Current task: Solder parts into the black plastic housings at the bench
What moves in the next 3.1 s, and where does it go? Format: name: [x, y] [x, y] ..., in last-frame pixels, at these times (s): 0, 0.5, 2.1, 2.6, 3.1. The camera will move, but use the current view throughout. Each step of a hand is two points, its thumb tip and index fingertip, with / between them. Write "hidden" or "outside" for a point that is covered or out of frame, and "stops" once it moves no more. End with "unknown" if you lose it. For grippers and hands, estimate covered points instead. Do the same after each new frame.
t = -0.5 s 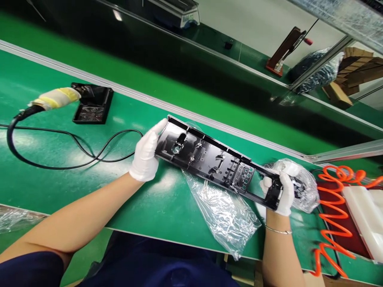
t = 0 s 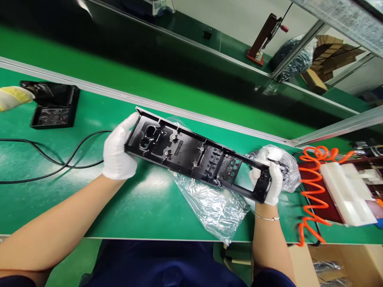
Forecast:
long black plastic housing: [196, 158] [196, 158] [182, 154] stops

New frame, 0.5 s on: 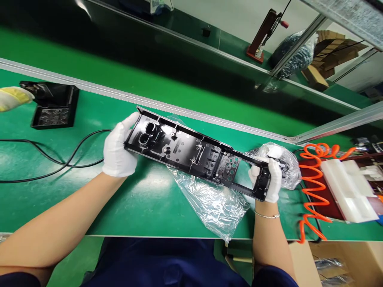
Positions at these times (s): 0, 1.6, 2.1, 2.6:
long black plastic housing: [195, 155] [181, 152] stops
right hand: [270, 160]/[253, 159] [256, 162]/[237, 161] [255, 162]/[235, 160] [247, 167]/[231, 161]

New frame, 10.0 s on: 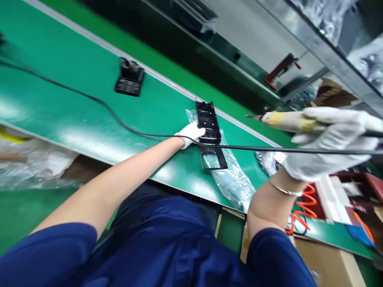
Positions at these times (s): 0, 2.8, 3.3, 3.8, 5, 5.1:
long black plastic housing: [210, 135] [205, 124] stops
left hand: [208, 131]/[212, 126] [199, 130]/[201, 128] [200, 130]/[201, 127] [201, 130]/[204, 129] [201, 129]/[199, 127] [200, 129]/[199, 127]

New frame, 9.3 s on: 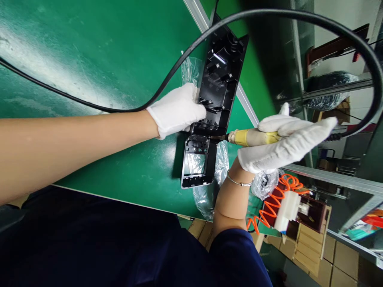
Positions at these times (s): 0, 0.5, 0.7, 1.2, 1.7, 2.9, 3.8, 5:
right hand: [309, 128]/[268, 126] [314, 128]/[266, 127] [309, 129]/[266, 126] [304, 127]/[265, 128] [302, 130]/[264, 125] [300, 127]/[270, 132] [299, 126]/[275, 122] [301, 127]/[262, 127]

